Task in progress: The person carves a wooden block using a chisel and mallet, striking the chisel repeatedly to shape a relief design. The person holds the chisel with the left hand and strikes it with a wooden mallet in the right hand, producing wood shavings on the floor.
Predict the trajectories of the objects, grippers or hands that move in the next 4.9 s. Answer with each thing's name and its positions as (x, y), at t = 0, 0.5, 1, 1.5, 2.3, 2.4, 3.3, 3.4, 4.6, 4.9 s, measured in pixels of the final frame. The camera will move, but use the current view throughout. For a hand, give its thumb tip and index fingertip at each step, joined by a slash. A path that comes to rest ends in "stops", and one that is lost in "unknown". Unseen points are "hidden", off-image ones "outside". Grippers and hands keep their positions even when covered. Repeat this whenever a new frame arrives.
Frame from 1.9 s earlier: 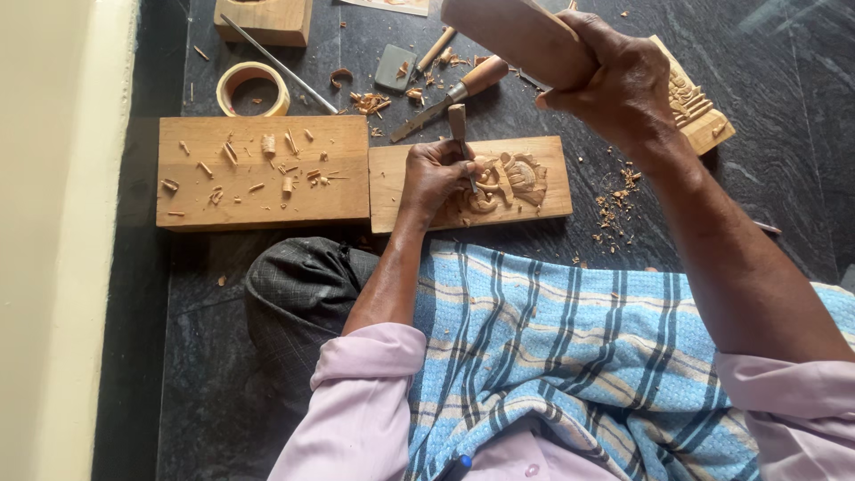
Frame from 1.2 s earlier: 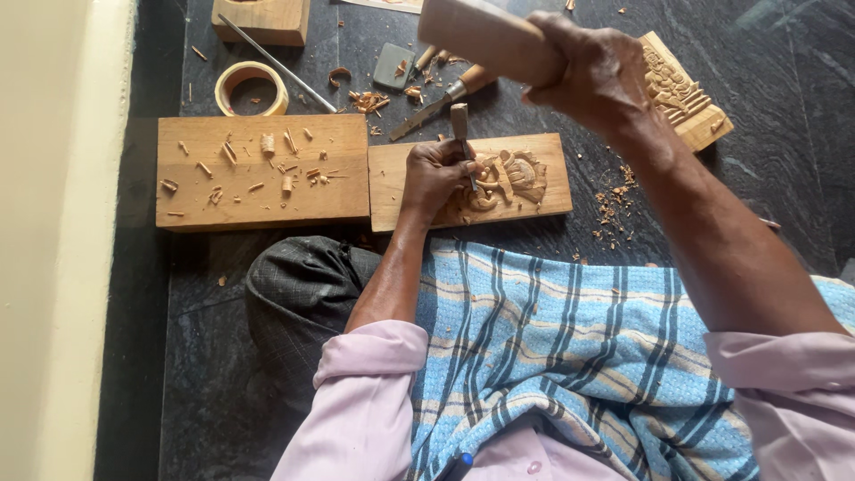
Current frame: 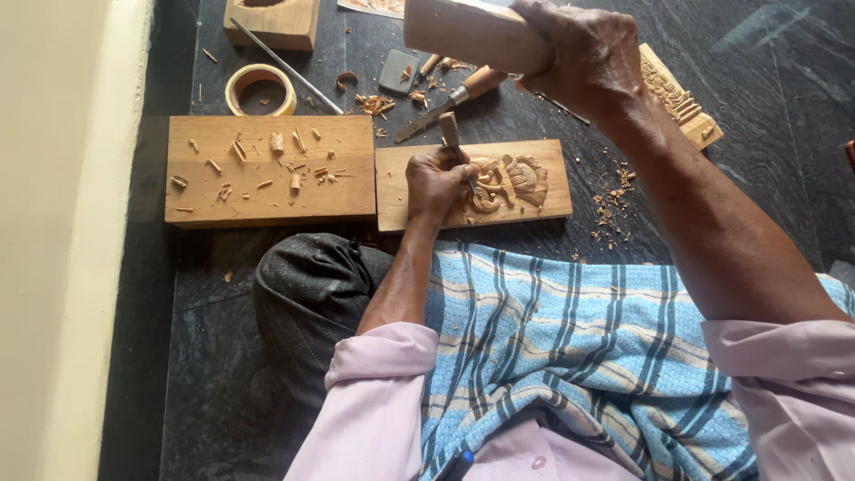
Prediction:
wooden block mallet: (484, 33) (468, 37) (464, 84) (470, 100) (498, 31) (497, 30) (476, 52) (477, 92) (527, 32) (512, 32)
right hand: (513, 80)/(511, 8) (501, 88)/(496, 8) (499, 89)/(485, 58) (502, 79)/(499, 23) (519, 83)/outside (521, 83)/outside (506, 87)/(510, 34) (511, 80)/(512, 53) (545, 87)/(568, 4) (529, 86)/(552, 5)

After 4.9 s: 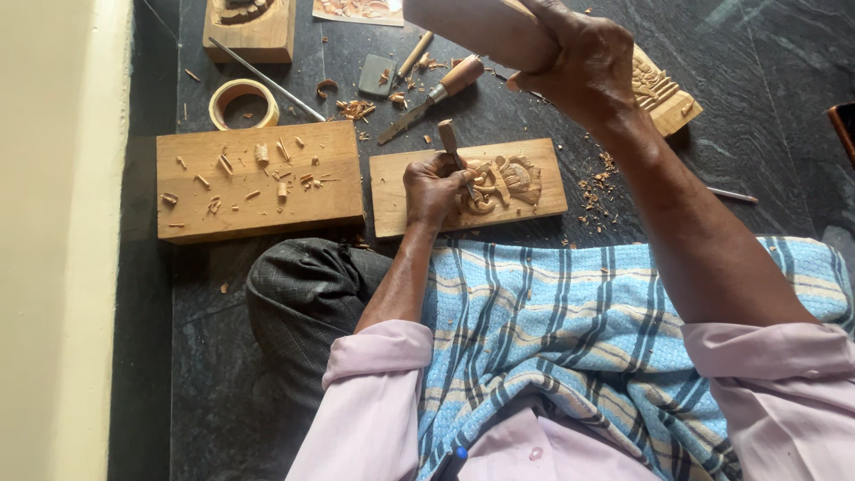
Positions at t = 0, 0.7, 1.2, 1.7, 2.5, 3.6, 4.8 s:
wooden block mallet: (486, 28) (458, 89) (456, 98) (457, 67) (532, 75) (543, 89) (467, 57)
right hand: (508, 80)/outside (491, 81)/(479, 62) (490, 82)/(498, 81) (490, 96)/(480, 44) (548, 121)/(560, 63) (536, 154)/(574, 81) (496, 88)/(497, 28)

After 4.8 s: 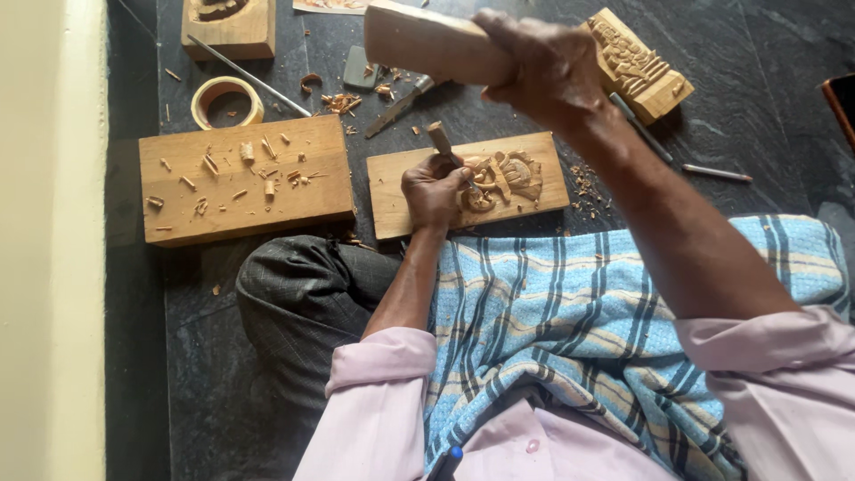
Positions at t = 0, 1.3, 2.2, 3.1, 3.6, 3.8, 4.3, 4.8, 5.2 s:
wooden block mallet: (446, 45) (484, 37) (520, 44) (478, 47) (461, 57) (465, 96) (483, 75) (542, 60) (574, 80)
metal carving chisel: (449, 155) (449, 153) (466, 153) (463, 152) (463, 157) (465, 154) (468, 154) (462, 146) (459, 152)
left hand: (464, 165)/(464, 157) (468, 162)/(466, 157) (477, 164)/(478, 157) (474, 162)/(475, 157) (478, 165)/(478, 163) (473, 169)/(478, 161) (480, 169)/(481, 164) (479, 160)/(480, 157) (476, 165)/(475, 160)
right hand: (479, 75)/(474, 14) (508, 75)/(518, 14) (542, 90)/(559, 21) (511, 84)/(513, 21) (497, 82)/(486, 27) (511, 95)/(488, 68) (514, 94)/(521, 56) (545, 116)/(575, 50) (561, 140)/(604, 77)

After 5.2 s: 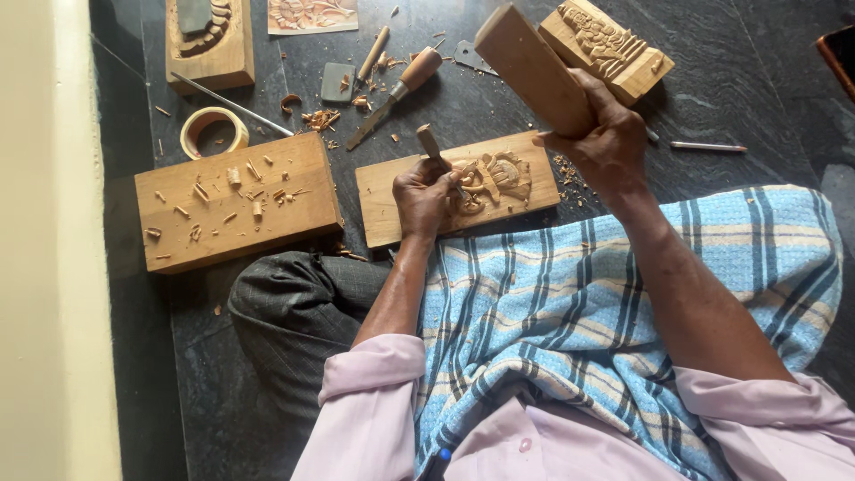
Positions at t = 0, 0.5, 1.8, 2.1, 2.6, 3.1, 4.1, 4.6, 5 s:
wooden block mallet: (537, 75) (458, 59) (482, 31) (482, 30) (507, 87) (565, 70) (525, 88) (564, 69) (551, 76)
metal carving chisel: (438, 158) (443, 160) (437, 159) (450, 160) (474, 160) (433, 155) (472, 165) (428, 150) (447, 162)
left hand: (457, 169)/(455, 164) (457, 172)/(457, 164) (453, 170)/(452, 166) (461, 173)/(460, 165) (473, 165)/(480, 163) (450, 167)/(450, 162) (470, 180)/(478, 175) (447, 163)/(445, 157) (460, 174)/(460, 167)
right hand: (533, 136)/(566, 68) (476, 108)/(483, 34) (504, 73)/(522, 25) (501, 69)/(516, 17) (536, 111)/(532, 59) (562, 134)/(595, 64) (540, 130)/(554, 69) (557, 130)/(596, 64) (547, 135)/(584, 68)

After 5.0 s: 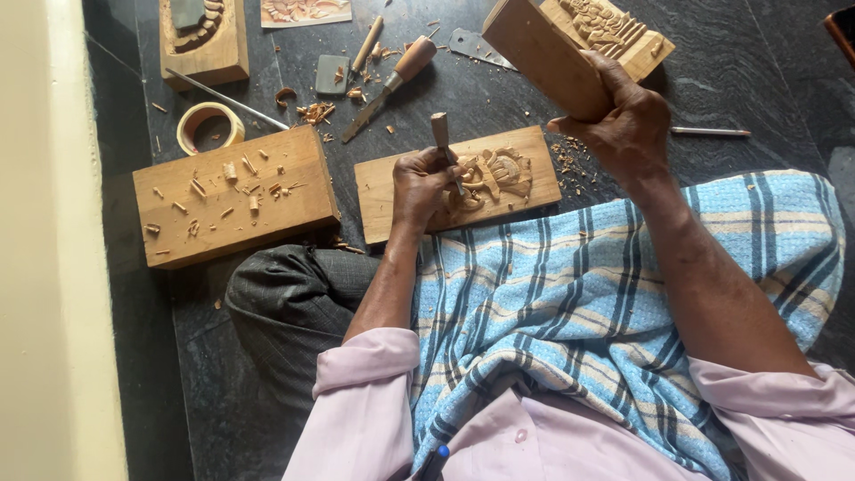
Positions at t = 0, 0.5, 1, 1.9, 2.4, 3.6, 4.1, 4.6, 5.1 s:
wooden block mallet: (552, 61) (567, 94) (538, 118) (525, 112) (521, 114) (379, 137) (352, 107) (367, 111) (360, 98)
metal carving chisel: (446, 152) (398, 146) (381, 144) (387, 185) (396, 185) (402, 182) stops
flat wooden board with partly carved relief: (457, 184) (457, 184) (448, 187) (437, 185) (432, 186) (426, 198) stops
left hand: (460, 165)/(459, 158) (417, 151)/(415, 145) (398, 142)/(396, 137) (415, 184)/(400, 176) (418, 183)/(409, 174) (424, 184)/(414, 171) stops
right hand: (548, 124)/(586, 52) (559, 145)/(581, 128) (524, 158)/(531, 166) (512, 149)/(518, 152) (509, 150)/(517, 157) (412, 103)/(388, 87) (391, 126)/(372, 77) (407, 123)/(385, 72) (409, 129)/(387, 60)

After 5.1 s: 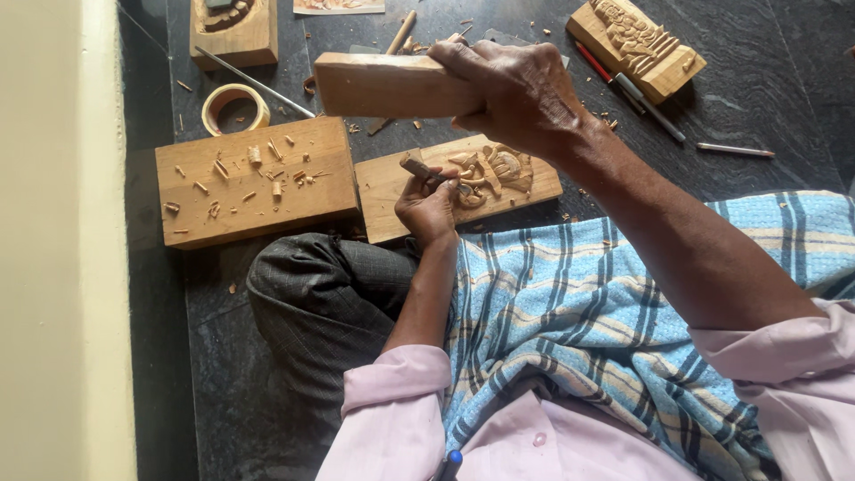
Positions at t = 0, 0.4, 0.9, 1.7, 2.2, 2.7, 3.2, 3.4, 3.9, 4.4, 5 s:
wooden block mallet: (403, 87) (401, 104) (416, 105) (396, 138) (386, 156) (410, 166) (401, 162) (399, 161) (398, 160) (405, 173) (454, 120)
metal carving chisel: (429, 175) (432, 175) (428, 176) (438, 184) (437, 187) (438, 192) (439, 198) (440, 199) (442, 195) (445, 197) (435, 196)
left hand: (452, 177)/(441, 166) (452, 175)/(443, 165) (452, 177)/(443, 167) (461, 181)/(451, 173) (459, 184)/(448, 178) (459, 185)/(452, 181) (455, 189)/(454, 183) (454, 187)/(453, 182) (457, 187)/(454, 180) (460, 186)/(458, 181) (450, 183)/(448, 177)
right hand: (447, 121)/(434, 51) (436, 104)/(424, 71) (454, 106)/(439, 78) (434, 130)/(417, 98) (428, 136)/(407, 113) (455, 142)/(434, 125) (449, 155)/(423, 118) (451, 155)/(422, 115) (454, 160)/(427, 116) (453, 154)/(430, 130) (492, 129)/(486, 80)

